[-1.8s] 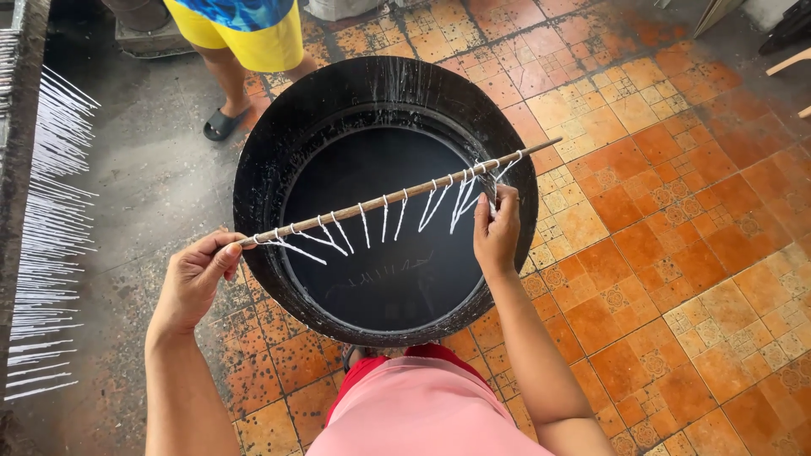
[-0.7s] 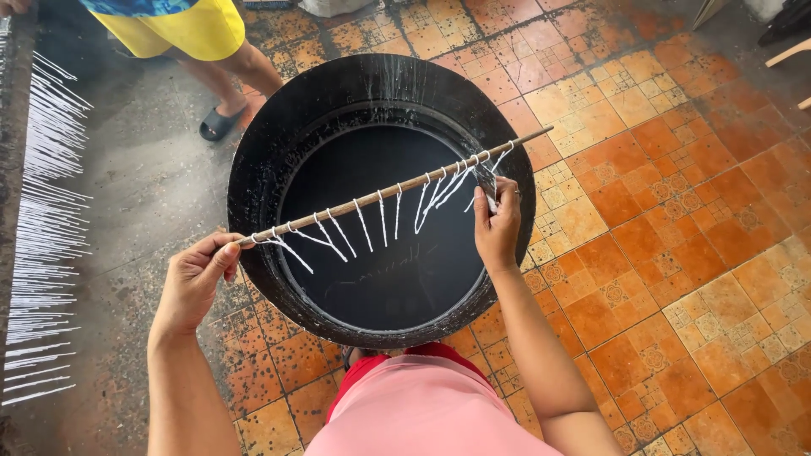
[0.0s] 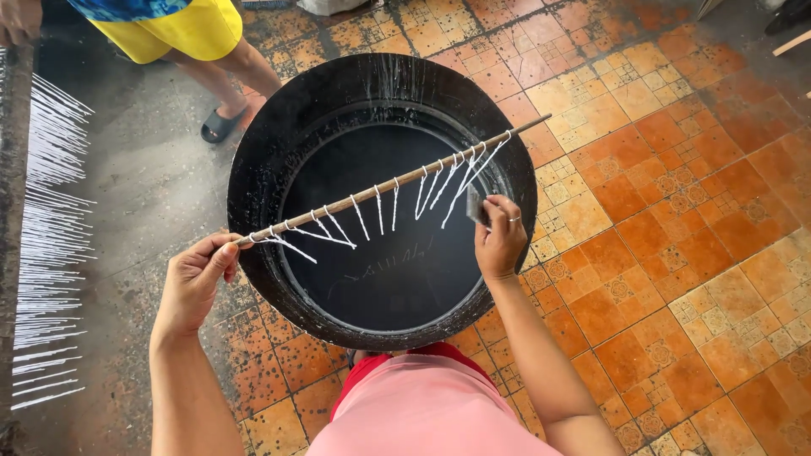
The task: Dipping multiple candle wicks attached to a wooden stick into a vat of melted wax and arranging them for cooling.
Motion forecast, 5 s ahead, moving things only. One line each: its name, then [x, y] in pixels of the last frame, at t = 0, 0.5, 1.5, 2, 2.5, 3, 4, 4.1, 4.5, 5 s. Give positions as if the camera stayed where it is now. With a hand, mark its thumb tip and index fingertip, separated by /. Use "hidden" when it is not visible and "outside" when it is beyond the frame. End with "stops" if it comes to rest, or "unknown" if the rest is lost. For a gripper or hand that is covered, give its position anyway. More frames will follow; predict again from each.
wooden stick with white wicks: [392, 185] [391, 191] [391, 188] [386, 190] [382, 176] [380, 176] [386, 187] [389, 186] [399, 156] [422, 121]
metal scraper with red and wood handle: [480, 210] [489, 186] [517, 204] [465, 197] [444, 227] [464, 209] [448, 212] [449, 213] [401, 232] [379, 239]
left hand: [230, 243]/[244, 246] [230, 251]/[245, 252] [223, 254]/[238, 256] [218, 259]/[233, 261] [203, 252]/[220, 255] [205, 254]/[223, 255] [219, 257]/[235, 256] [224, 256]/[240, 253] [251, 238]/[264, 235] [273, 215]/[290, 212]
right hand: [481, 207]/[483, 202] [474, 186]/[480, 183] [488, 183]/[494, 182] [458, 200]/[467, 196] [446, 239]/[453, 231] [441, 209]/[447, 164] [436, 206]/[453, 159] [434, 209]/[454, 163] [398, 243]/[399, 241] [379, 245]/[382, 243]

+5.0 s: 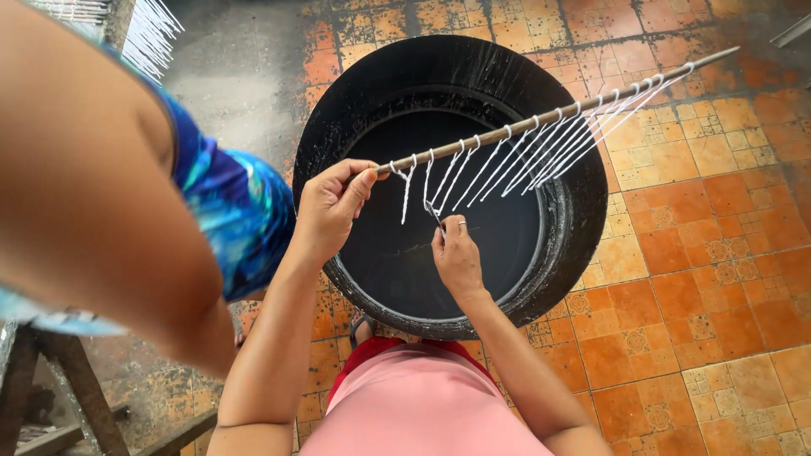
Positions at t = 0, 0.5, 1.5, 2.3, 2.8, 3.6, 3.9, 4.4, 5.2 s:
wooden stick with white wicks: [547, 118] [549, 101] [575, 103] [508, 157] [497, 164] [501, 173] [501, 176] stops
metal scraper with red and wood handle: [440, 224] [450, 221] [430, 245] [626, 180] [629, 187] [612, 192] [629, 197] [612, 198] [608, 201]
left hand: [368, 172]/[382, 174] [387, 156]/[399, 160] [402, 159]/[412, 162] [340, 180]/[352, 186] [329, 186]/[340, 193] [333, 197]/[345, 202] [333, 197]/[345, 202] [339, 197]/[352, 204] [342, 199]/[352, 205]
right hand: [438, 230]/[442, 229] [452, 234]/[450, 235] [438, 258]/[439, 250] [598, 155]/[605, 152] [609, 162]/[615, 163] [577, 172]/[583, 172] [609, 175]/[606, 177] [582, 185]/[588, 185] [574, 192]/[581, 191]

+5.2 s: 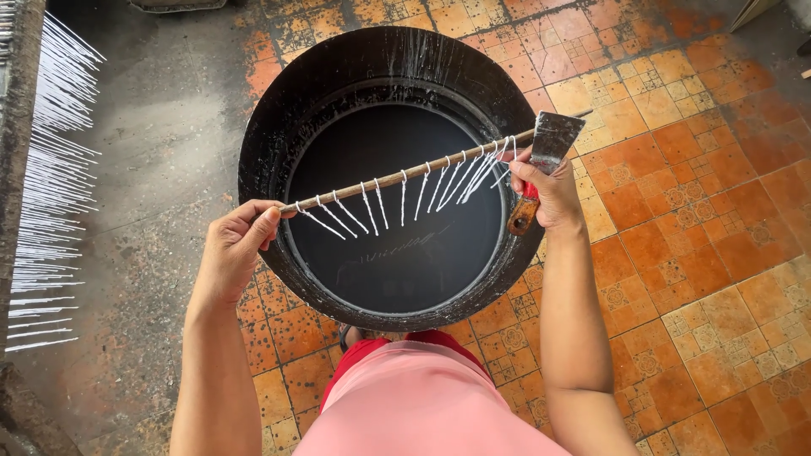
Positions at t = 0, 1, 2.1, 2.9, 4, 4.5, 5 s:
metal scraper with red and wood handle: [542, 168] [570, 165] [557, 168] [561, 168] [554, 177] [545, 184] [543, 183]
right hand: [510, 165]/[517, 162] [541, 150]/[550, 154] [539, 150]/[539, 151] [549, 145]/[557, 156] [521, 168]/[532, 163] [511, 179]/[519, 167] [510, 178]/[516, 156]

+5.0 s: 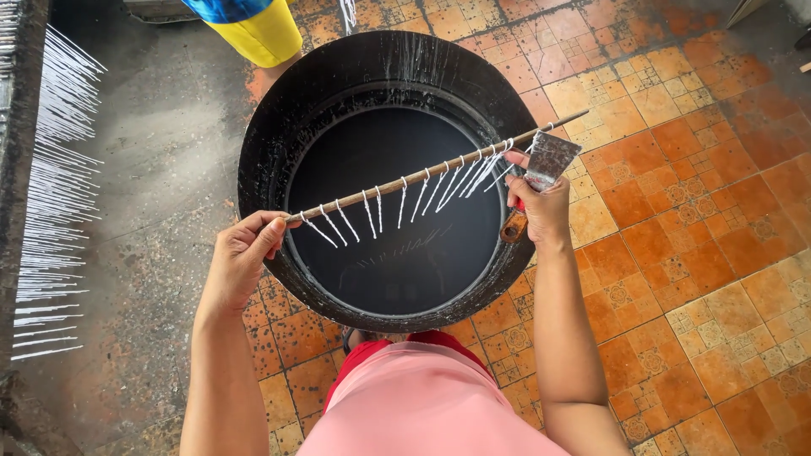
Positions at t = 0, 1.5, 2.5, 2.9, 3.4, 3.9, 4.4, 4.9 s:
wooden stick with white wicks: [438, 170] [427, 182] [431, 168] [415, 177] [420, 163] [418, 151] [407, 169] [347, 206]
metal scraper with red and wood handle: [539, 181] [542, 162] [539, 181] [508, 179] [487, 195] [479, 213] [582, 140] [481, 151]
left hand: [279, 220]/[293, 225] [270, 225]/[284, 230] [260, 224]/[277, 228] [251, 231]/[269, 234] [247, 227]/[264, 229] [234, 230]/[255, 233] [237, 267]/[258, 264] [142, 363]/[169, 350]
right hand: [506, 177]/[512, 155] [514, 153]/[516, 144] [529, 185]/[536, 180] [507, 187]/[513, 182] [491, 209]/[494, 204] [484, 222]/[488, 217] [543, 145]/[537, 129] [449, 155]/[440, 143]

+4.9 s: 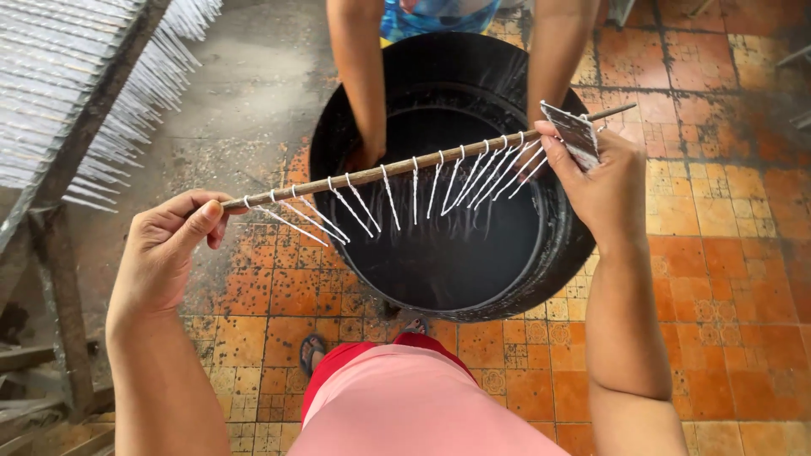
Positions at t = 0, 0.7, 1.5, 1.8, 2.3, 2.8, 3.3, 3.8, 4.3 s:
wooden stick with white wicks: [424, 161] [20, 161] outside outside outside outside outside stops
metal scraper with red and wood handle: [578, 146] [206, 116] outside outside outside [6, 200] outside outside [49, 216]
left hand: [217, 207]/[238, 210] outside outside outside outside outside outside outside [42, 228]/[47, 224]
right hand: [547, 140]/[544, 125] [171, 63]/[186, 58] outside outside outside outside/[7, 193] outside outside outside

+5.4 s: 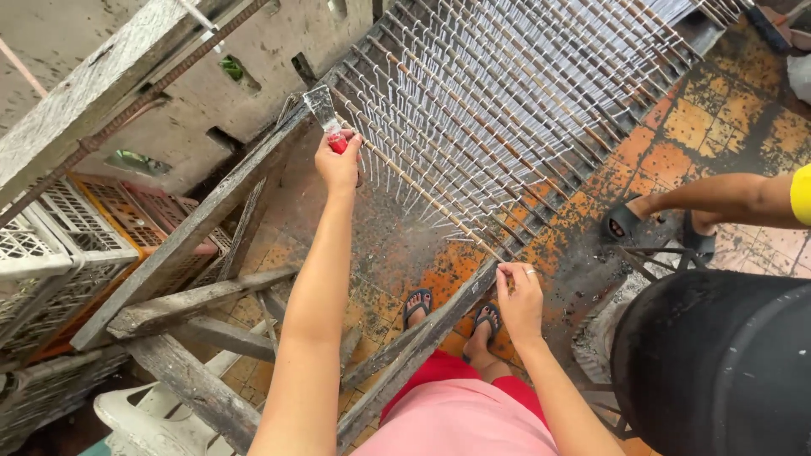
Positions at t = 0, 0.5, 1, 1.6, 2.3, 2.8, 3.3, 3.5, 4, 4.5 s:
wooden stick with white wicks: [416, 187] [399, 177] [399, 177] [399, 177] [399, 177] [399, 177] [399, 177] [399, 177] hidden hidden
metal scraper with red and wood handle: [332, 130] [352, 168] [732, 420] outside outside outside outside [692, 441] outside outside
left hand: [360, 137]/[350, 134] [386, 165]/[377, 170] [748, 418]/[741, 416] outside outside outside outside [676, 454]/[701, 432] outside outside
right hand: [498, 270]/[499, 272] [535, 307]/[538, 307] outside outside outside outside outside outside outside outside

